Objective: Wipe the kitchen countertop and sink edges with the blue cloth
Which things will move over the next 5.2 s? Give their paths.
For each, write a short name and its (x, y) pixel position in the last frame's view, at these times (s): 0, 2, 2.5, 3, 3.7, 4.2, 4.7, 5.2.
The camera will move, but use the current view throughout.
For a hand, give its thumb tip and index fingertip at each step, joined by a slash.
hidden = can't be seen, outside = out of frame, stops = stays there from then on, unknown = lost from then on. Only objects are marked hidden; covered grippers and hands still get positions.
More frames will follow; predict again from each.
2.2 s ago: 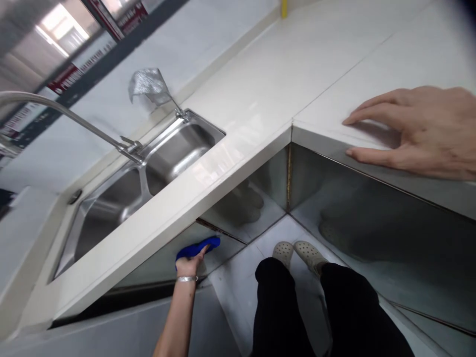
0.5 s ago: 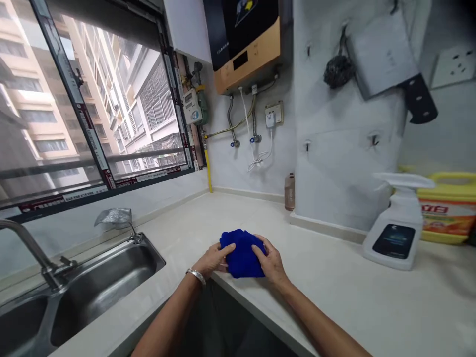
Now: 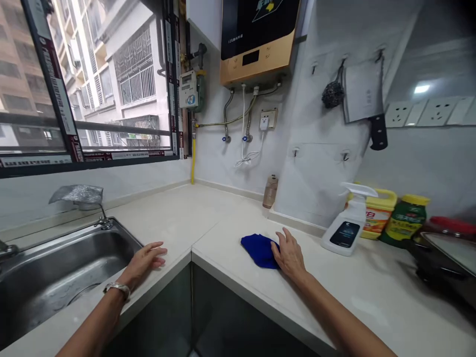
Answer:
blue cloth: (260, 250) (250, 215) (243, 250) (337, 323) (301, 280) (288, 238) (291, 237) (233, 257)
right hand: (273, 243)/(274, 235) (239, 218)/(243, 211) (230, 267)/(230, 247) (335, 342)/(317, 313) (287, 286)/(280, 270) (279, 238)/(278, 231) (280, 235)/(281, 229) (213, 263)/(222, 247)

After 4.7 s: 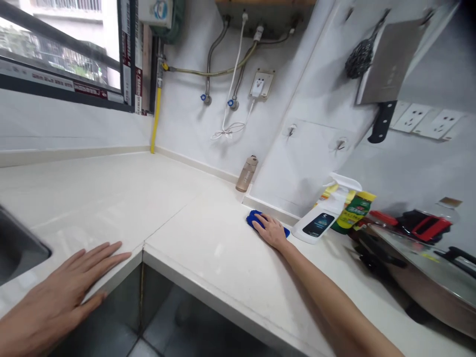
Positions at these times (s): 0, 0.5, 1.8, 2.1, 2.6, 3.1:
blue cloth: (266, 224) (205, 255) (67, 264) (56, 287) (123, 252) outside
left hand: (108, 288)/(128, 257) (99, 300)/(127, 260) outside outside outside outside
right hand: (255, 222)/(256, 215) (176, 269)/(189, 240) outside/(39, 255) outside/(22, 281) (86, 269)/(101, 242) unknown

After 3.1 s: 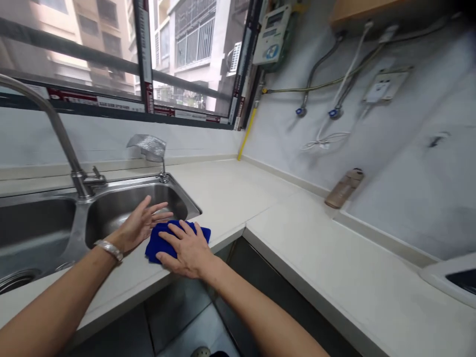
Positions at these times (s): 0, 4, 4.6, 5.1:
blue cloth: (176, 241) (336, 304) (267, 226) (223, 204)
left hand: (154, 196)/(169, 206) (190, 256)/(193, 228) (192, 266)/(195, 230) (192, 268)/(193, 228)
right hand: (155, 256)/(160, 232) (339, 329)/(304, 294) (264, 229)/(259, 219) (212, 206)/(214, 199)

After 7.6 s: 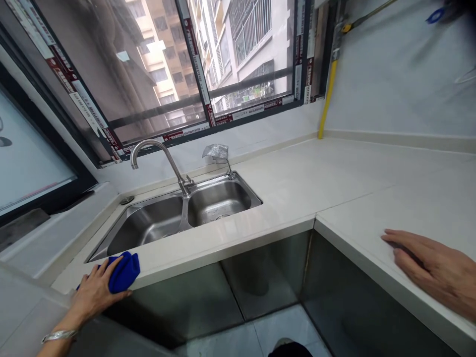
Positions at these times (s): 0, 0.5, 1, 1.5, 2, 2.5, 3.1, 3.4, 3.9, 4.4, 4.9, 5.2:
blue cloth: (116, 273) (192, 248) (284, 218) (302, 208) (243, 234) (164, 262) (232, 237) (269, 209) (354, 200) (370, 206) (357, 207) (360, 208)
left hand: (127, 285)/(120, 258) (195, 267)/(200, 234) (285, 236)/(295, 206) (323, 229)/(315, 200) (245, 246)/(255, 225) (170, 272)/(179, 241) (239, 243)/(243, 223) (278, 205)/(277, 198) (385, 204)/(360, 183) (280, 202)/(277, 192) (285, 208)/(279, 197) (284, 209)/(279, 197)
right hand: (396, 255)/(384, 240) (395, 250)/(381, 236) (399, 249)/(379, 235) (402, 248)/(379, 235) (404, 252)/(381, 237) (403, 254)/(381, 239) (400, 251)/(381, 237) (403, 250)/(382, 237) (406, 248)/(384, 236) (414, 242)/(392, 232) (410, 214)/(402, 215) (387, 198)/(406, 195)

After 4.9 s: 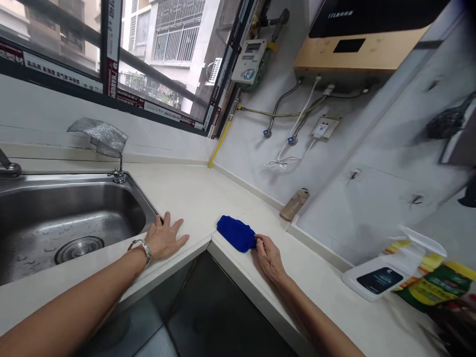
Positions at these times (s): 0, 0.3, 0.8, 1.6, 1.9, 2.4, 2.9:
blue cloth: (237, 233) (235, 232) (233, 232) (239, 233) (245, 239) (249, 246) (251, 245)
right hand: (259, 238)/(253, 238) (247, 225)/(252, 224) (248, 226)/(244, 224) (226, 227)/(229, 220) (235, 236)/(234, 228) (260, 240)/(261, 242) (260, 237)/(261, 237)

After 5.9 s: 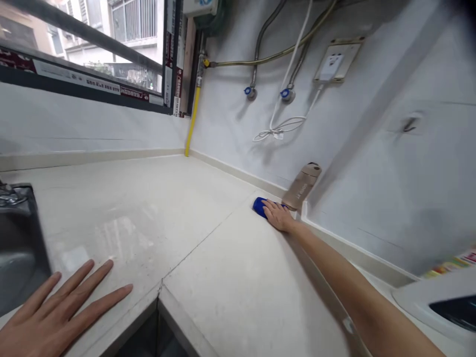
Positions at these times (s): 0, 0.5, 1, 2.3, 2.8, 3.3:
blue cloth: (268, 208) (263, 196) (189, 196) hidden (395, 354) (238, 293)
right hand: (264, 209)/(263, 202) (253, 196)/(259, 192) (179, 197)/(183, 190) unknown

